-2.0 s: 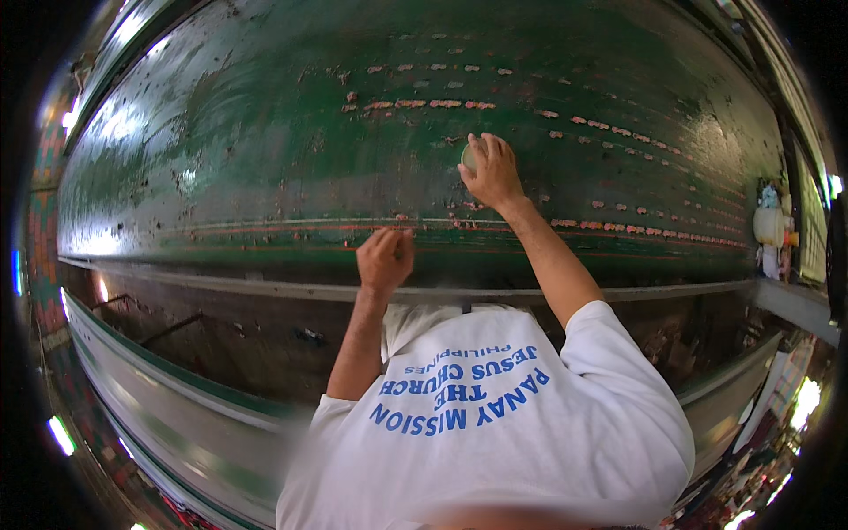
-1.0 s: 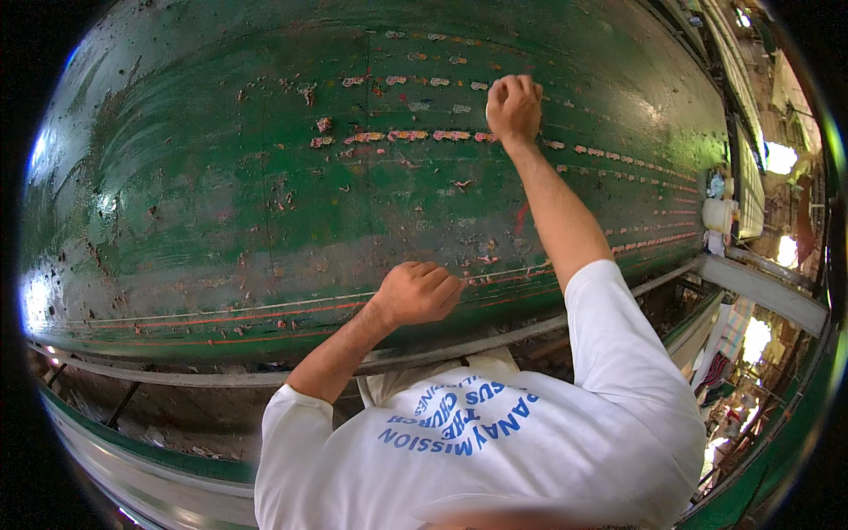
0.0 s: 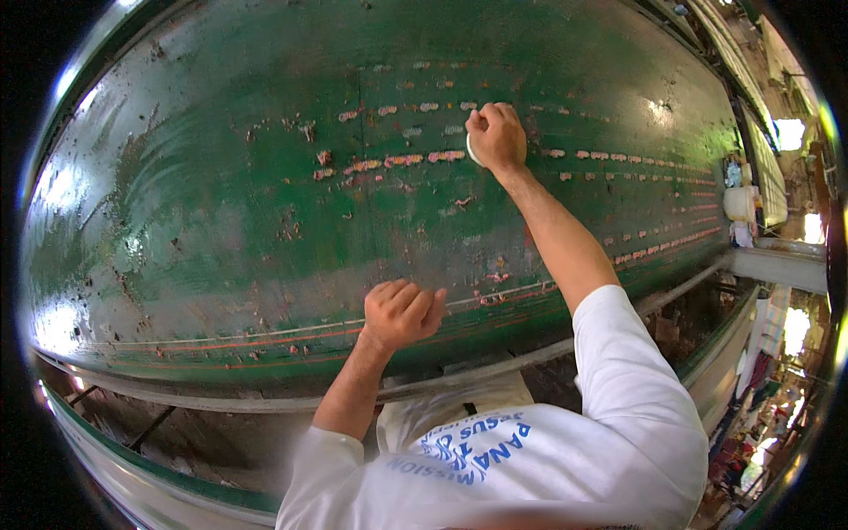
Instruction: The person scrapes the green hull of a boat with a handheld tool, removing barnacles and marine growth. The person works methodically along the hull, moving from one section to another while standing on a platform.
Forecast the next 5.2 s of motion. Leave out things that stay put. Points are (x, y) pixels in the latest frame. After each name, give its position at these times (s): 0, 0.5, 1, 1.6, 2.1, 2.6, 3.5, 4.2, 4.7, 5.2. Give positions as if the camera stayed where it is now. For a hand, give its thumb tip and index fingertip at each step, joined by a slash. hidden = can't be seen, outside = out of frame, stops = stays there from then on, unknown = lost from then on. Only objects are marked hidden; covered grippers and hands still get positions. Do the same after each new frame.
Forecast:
round white scraper lid: (478, 144) (496, 125) (495, 141) (489, 132) (493, 133) (493, 126) (457, 151) (443, 124) (440, 103) (430, 133)
left hand: (437, 288)/(428, 303) (434, 286)/(420, 308) (459, 301)/(437, 321) (453, 300)/(431, 323) (455, 303)/(441, 315) (461, 301)/(440, 321) (459, 304)/(444, 320) (460, 304)/(448, 315) (465, 304)/(448, 318) (468, 301)/(444, 321)
right hand: (472, 111)/(482, 120) (495, 93)/(503, 101) (488, 108)/(497, 113) (481, 98)/(490, 106) (483, 99)/(493, 107) (484, 97)/(493, 103) (459, 109)/(466, 113) (436, 88)/(447, 92) (421, 107)/(430, 94) (421, 130)/(425, 116)

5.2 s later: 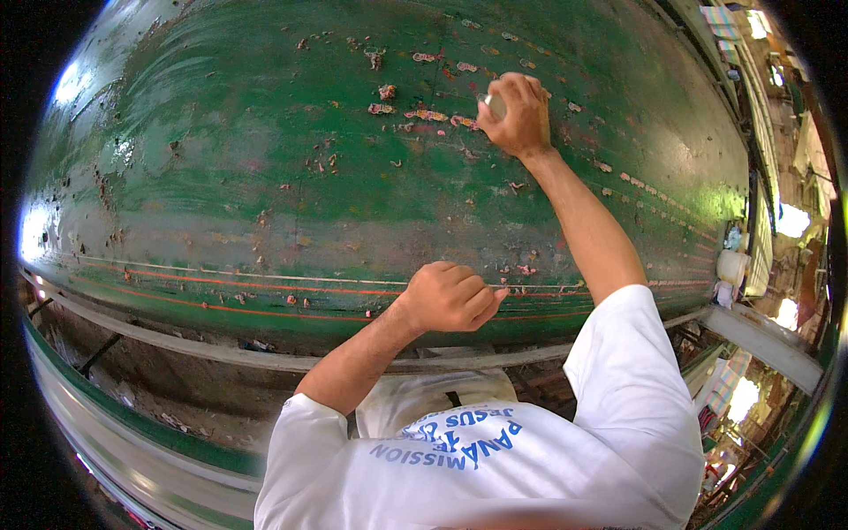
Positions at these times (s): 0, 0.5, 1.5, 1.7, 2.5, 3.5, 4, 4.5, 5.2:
round white scraper lid: (498, 106) (531, 106) (488, 96) (537, 89) (527, 79) (456, 88) (474, 92) (496, 73) (475, 79)
left hand: (499, 288)/(472, 303) (490, 283)/(469, 297) (493, 271)/(472, 285) (495, 274)/(476, 286) (499, 272)/(471, 290) (499, 282)/(476, 294) (495, 274)/(465, 290) stops
right hand: (490, 99)/(500, 87) (515, 101)/(524, 91) (485, 92)/(494, 80) (517, 85)/(524, 74) (512, 78)/(522, 67) (450, 83)/(458, 71) (462, 84)/(467, 72) (475, 70)/(481, 62) (457, 74)/(464, 64)

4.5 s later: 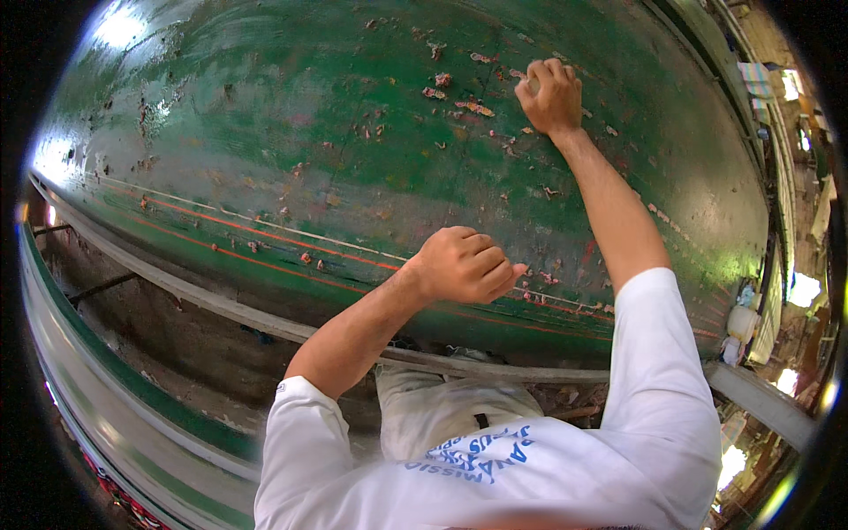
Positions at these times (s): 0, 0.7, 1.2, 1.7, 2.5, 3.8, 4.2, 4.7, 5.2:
round white scraper lid: (534, 86) (513, 90) (521, 73) (505, 100) (458, 72) (487, 58) (490, 63) (471, 49) (447, 51)
right hand: (514, 81)/(521, 75) (497, 82)/(505, 75) (502, 69)/(513, 64) (493, 91)/(503, 82) (440, 63)/(457, 58) (463, 55)/(477, 50) (466, 60)/(480, 55) (452, 42)/(466, 41) (423, 37)/(441, 38)

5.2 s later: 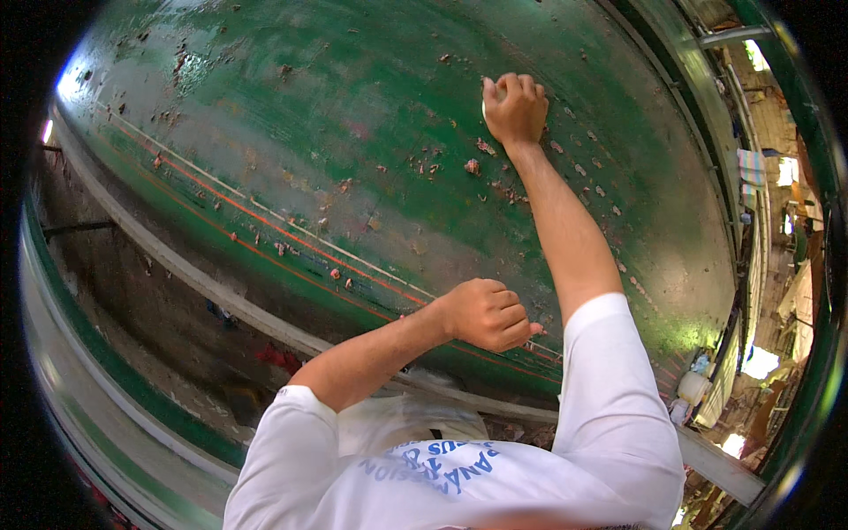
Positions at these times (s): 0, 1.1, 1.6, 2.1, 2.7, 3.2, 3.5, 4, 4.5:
round white scraper lid: (497, 103) (471, 129) (486, 105) (474, 121) (485, 100) (462, 120) (479, 108) (520, 225) (616, 196)
left hand: (534, 323)/(500, 328) (519, 304)/(491, 312) (517, 303)/(498, 309) (519, 303)/(500, 310) (516, 314)/(492, 321) (509, 292)/(485, 302) (506, 302)/(483, 309) (511, 315)/(490, 322) (574, 347)/(555, 354)
right hand: (480, 84)/(495, 90) (463, 104)/(476, 105) (467, 94)/(481, 95) (462, 105)/(474, 105) (464, 90)/(477, 91) (454, 102)/(466, 103) (460, 97)/(473, 96) (503, 229)/(515, 222) (612, 181)/(617, 183)

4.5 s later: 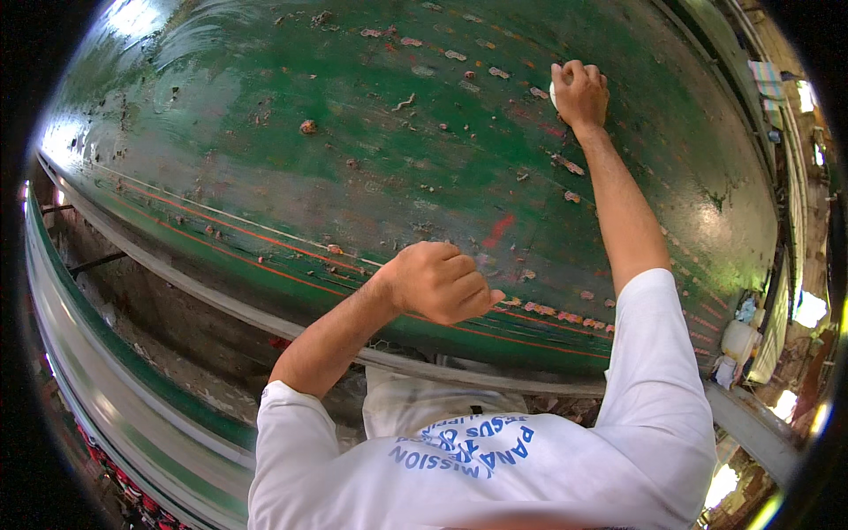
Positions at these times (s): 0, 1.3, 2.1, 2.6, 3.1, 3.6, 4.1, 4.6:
round white scraper lid: (562, 90) (534, 99) (529, 100) (540, 98) (517, 101) (510, 67) (527, 59) (491, 40)
right hand: (547, 72)/(559, 74) (520, 81)/(533, 79) (515, 76)/(529, 76) (530, 70)/(542, 73) (504, 76)/(518, 76) (503, 48)/(516, 50) (511, 42)/(524, 45) (477, 22)/(491, 25)

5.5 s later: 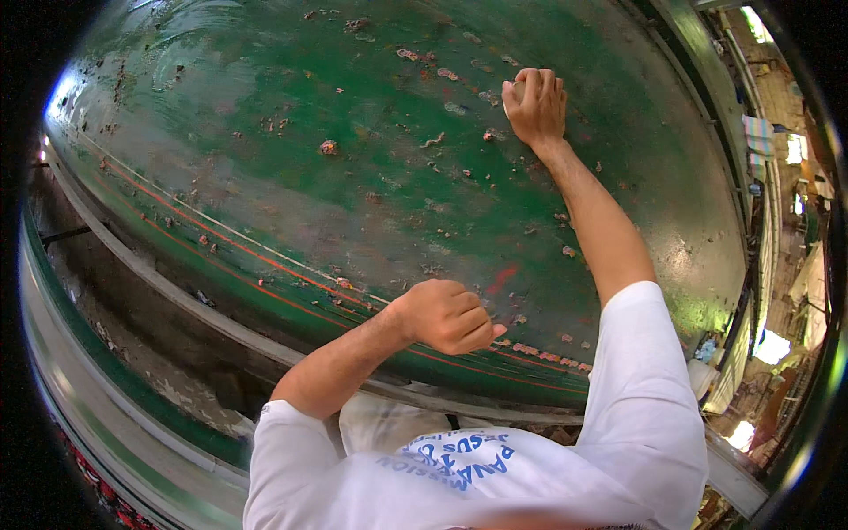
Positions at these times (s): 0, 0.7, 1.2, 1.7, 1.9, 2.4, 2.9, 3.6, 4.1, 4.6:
round white scraper lid: (519, 94) (500, 89) (485, 101) (472, 77) (502, 47) (481, 28) (466, 37) (474, 76) (464, 82) (413, 47)
left hand: (501, 320)/(461, 331) (509, 344)/(474, 346) (469, 344)/(430, 342) (363, 283)/(324, 282) (374, 303)/(342, 297) (380, 310)/(346, 300) (372, 284)/(328, 280) (364, 279)/(319, 278) (359, 259)/(317, 261) (366, 263)/(319, 265)
right hand: (504, 85)/(519, 79) (485, 77)/(503, 73) (471, 89)/(489, 83) (462, 61)/(479, 57) (486, 33)/(504, 34) (467, 18)/(485, 17) (450, 26)/(469, 24) (461, 61)/(475, 56) (450, 64)/(465, 61) (398, 32)/(415, 29)

